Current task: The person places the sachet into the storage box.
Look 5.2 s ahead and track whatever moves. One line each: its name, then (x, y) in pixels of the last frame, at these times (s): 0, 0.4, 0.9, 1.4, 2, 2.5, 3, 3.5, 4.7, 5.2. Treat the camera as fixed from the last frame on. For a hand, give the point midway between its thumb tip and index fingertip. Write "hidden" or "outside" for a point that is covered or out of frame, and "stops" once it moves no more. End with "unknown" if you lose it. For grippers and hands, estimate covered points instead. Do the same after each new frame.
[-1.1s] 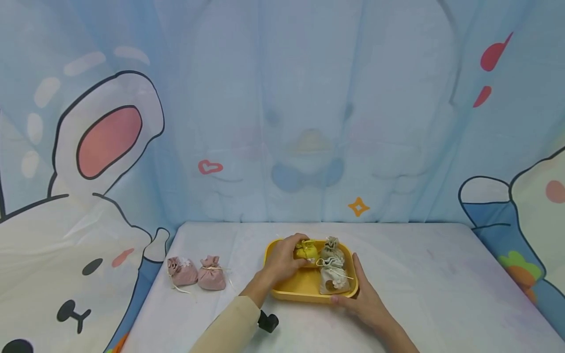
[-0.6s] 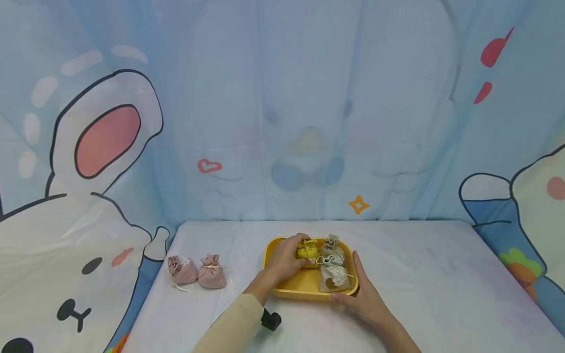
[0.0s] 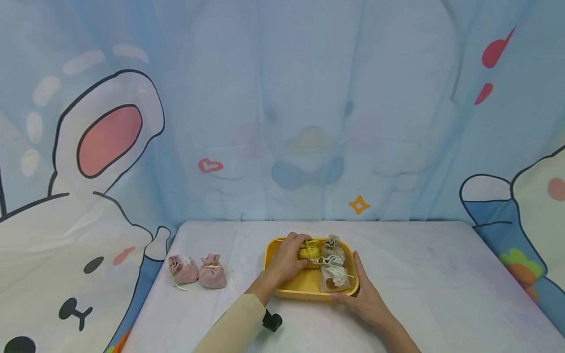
left hand: (328, 247) (325, 242) (316, 237) (304, 232) (289, 232) (281, 233) (273, 238) (261, 240) (239, 259) (236, 259)

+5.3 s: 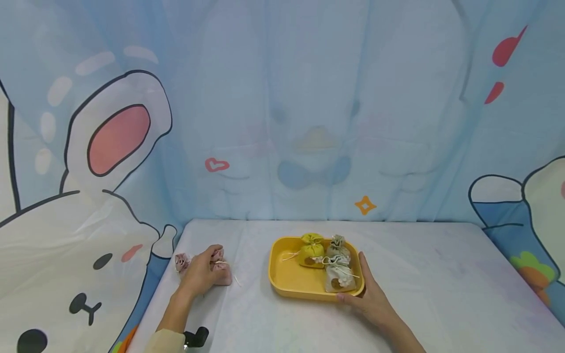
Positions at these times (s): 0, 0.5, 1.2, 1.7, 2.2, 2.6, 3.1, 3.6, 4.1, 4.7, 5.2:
pink drawstring sachet: (221, 270) (226, 267) (242, 260) (255, 254) (271, 251) (284, 252) (296, 256) (305, 264) (312, 272) stops
left hand: (241, 256) (246, 252) (262, 247) (276, 244) (290, 240) (302, 244) (314, 248) (324, 255) (329, 262) (331, 268) (331, 260)

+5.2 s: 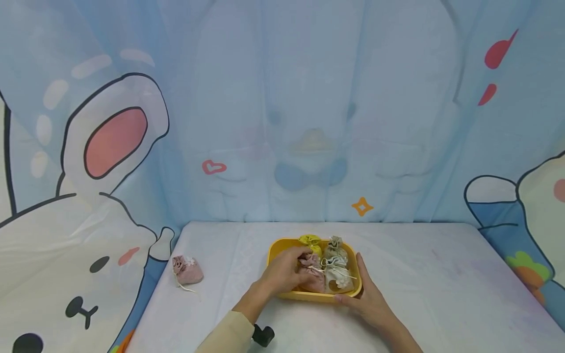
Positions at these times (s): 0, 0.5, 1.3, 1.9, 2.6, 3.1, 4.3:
left hand: (328, 261) (301, 250) (248, 245) (231, 247) (210, 253) (204, 260) (209, 258)

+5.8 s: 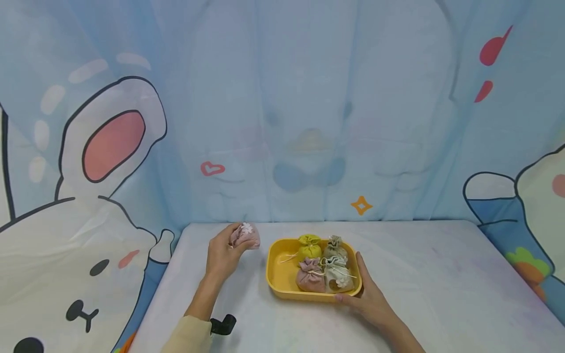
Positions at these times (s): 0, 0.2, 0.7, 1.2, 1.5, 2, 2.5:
pink sachet with white flower: (246, 236) (256, 236) (278, 247) (285, 263) (286, 266) stops
left hand: (266, 231) (277, 230) (297, 241) (304, 254) (305, 258) (307, 261) (307, 253)

